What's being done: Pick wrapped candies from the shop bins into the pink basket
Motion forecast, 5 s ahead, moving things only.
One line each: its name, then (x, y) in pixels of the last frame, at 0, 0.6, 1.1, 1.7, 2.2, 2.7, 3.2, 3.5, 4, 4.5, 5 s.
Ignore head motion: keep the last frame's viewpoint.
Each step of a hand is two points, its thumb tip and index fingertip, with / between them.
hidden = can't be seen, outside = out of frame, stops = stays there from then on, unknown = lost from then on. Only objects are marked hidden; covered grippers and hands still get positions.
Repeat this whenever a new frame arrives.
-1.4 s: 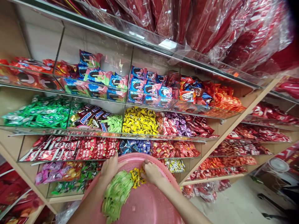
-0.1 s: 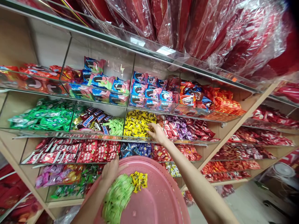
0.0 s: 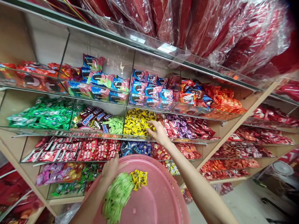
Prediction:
handful of yellow candies: (150, 128) (140, 177) hidden hidden hidden hidden hidden hidden hidden hidden hidden
handful of yellow candies: hidden hidden hidden hidden hidden (147, 130) (140, 165) (143, 179) hidden hidden hidden
right hand: (147, 129)/(146, 124) (143, 183)/(140, 179) (144, 186)/(142, 180) (145, 142)/(144, 143) (145, 134)/(142, 129) (146, 130)/(145, 128) (141, 167)/(139, 164) (146, 188)/(143, 186) (144, 186)/(140, 186) (143, 183)/(139, 183) (142, 183)/(138, 181)

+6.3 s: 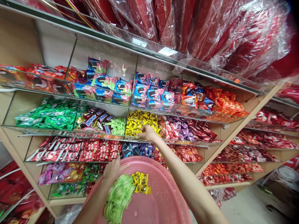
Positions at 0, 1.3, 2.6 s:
handful of yellow candies: (141, 132) (146, 132) (146, 180)
right hand: (138, 135)/(141, 132) (143, 134)/(143, 132) (150, 179)/(146, 177)

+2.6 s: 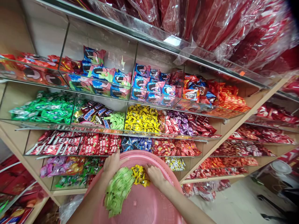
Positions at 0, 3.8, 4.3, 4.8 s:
pink plastic basket: (135, 194) (137, 177) (136, 179) (134, 177)
right hand: (149, 172)/(146, 170) (150, 153)/(152, 158) (146, 151)/(148, 155) (149, 145)/(148, 146)

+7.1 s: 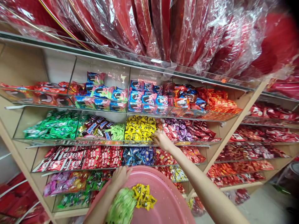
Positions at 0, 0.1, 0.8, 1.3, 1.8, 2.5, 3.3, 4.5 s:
handful of yellow candies: hidden hidden (152, 132) (151, 133) (141, 157) (139, 182) hidden hidden
right hand: (154, 137)/(151, 137) (152, 138)/(151, 136) (152, 136)/(151, 136) (153, 135)/(151, 138) (144, 153)/(144, 155) (140, 181)/(139, 181) (149, 180)/(143, 179) (141, 132)/(140, 129)

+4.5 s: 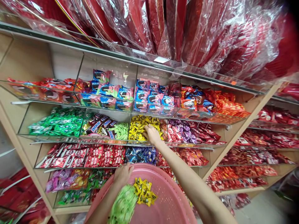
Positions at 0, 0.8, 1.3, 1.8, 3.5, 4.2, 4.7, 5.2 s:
pink plastic basket: (141, 201) (141, 204) (140, 209) (140, 208) (140, 208) (140, 205) (141, 209) (141, 208)
handful of yellow candies: (145, 131) (147, 141) (146, 178) (149, 182) hidden hidden hidden hidden
right hand: (144, 132)/(144, 129) (147, 140)/(148, 139) (150, 181)/(150, 181) (151, 183)/(151, 182) unknown

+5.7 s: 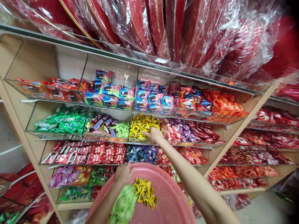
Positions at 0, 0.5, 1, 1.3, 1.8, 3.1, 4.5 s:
pink plastic basket: (141, 201) (141, 200) (141, 199) (141, 200) (141, 200) (140, 207) (140, 208)
handful of yellow candies: hidden hidden (144, 131) (146, 130) (149, 127) (146, 187) hidden
right hand: (143, 132)/(149, 133) (138, 135)/(145, 130) (141, 135)/(144, 132) (145, 133)/(146, 132) (146, 125)/(149, 128) (147, 188)/(145, 186) (149, 193)/(150, 191)

